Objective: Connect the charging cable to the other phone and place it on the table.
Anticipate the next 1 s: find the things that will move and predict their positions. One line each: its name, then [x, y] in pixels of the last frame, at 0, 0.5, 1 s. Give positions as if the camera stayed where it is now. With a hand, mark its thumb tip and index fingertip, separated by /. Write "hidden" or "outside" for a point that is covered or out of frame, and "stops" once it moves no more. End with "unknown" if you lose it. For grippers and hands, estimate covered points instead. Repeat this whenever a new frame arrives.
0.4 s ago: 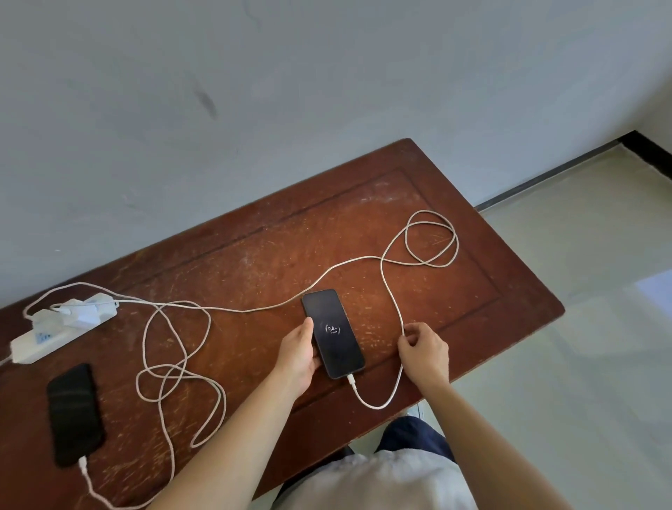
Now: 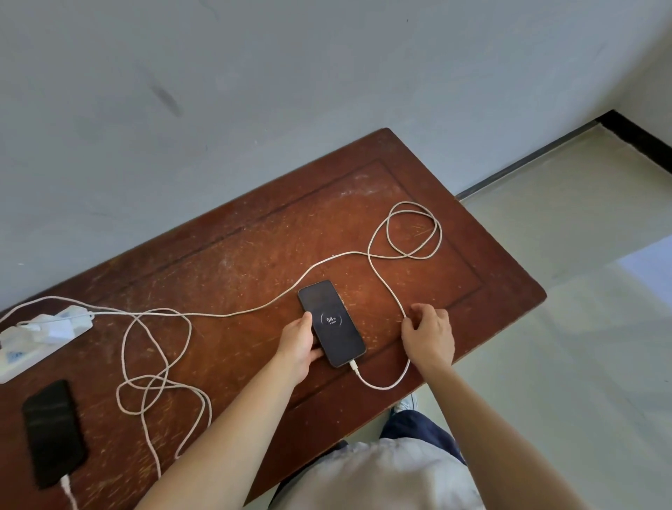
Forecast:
left hand: [310, 312]/[322, 314] [313, 312]/[319, 317] [312, 318]/[309, 317]
right hand: [409, 315]/[412, 307] [370, 336]/[360, 319] [371, 334]/[358, 315]

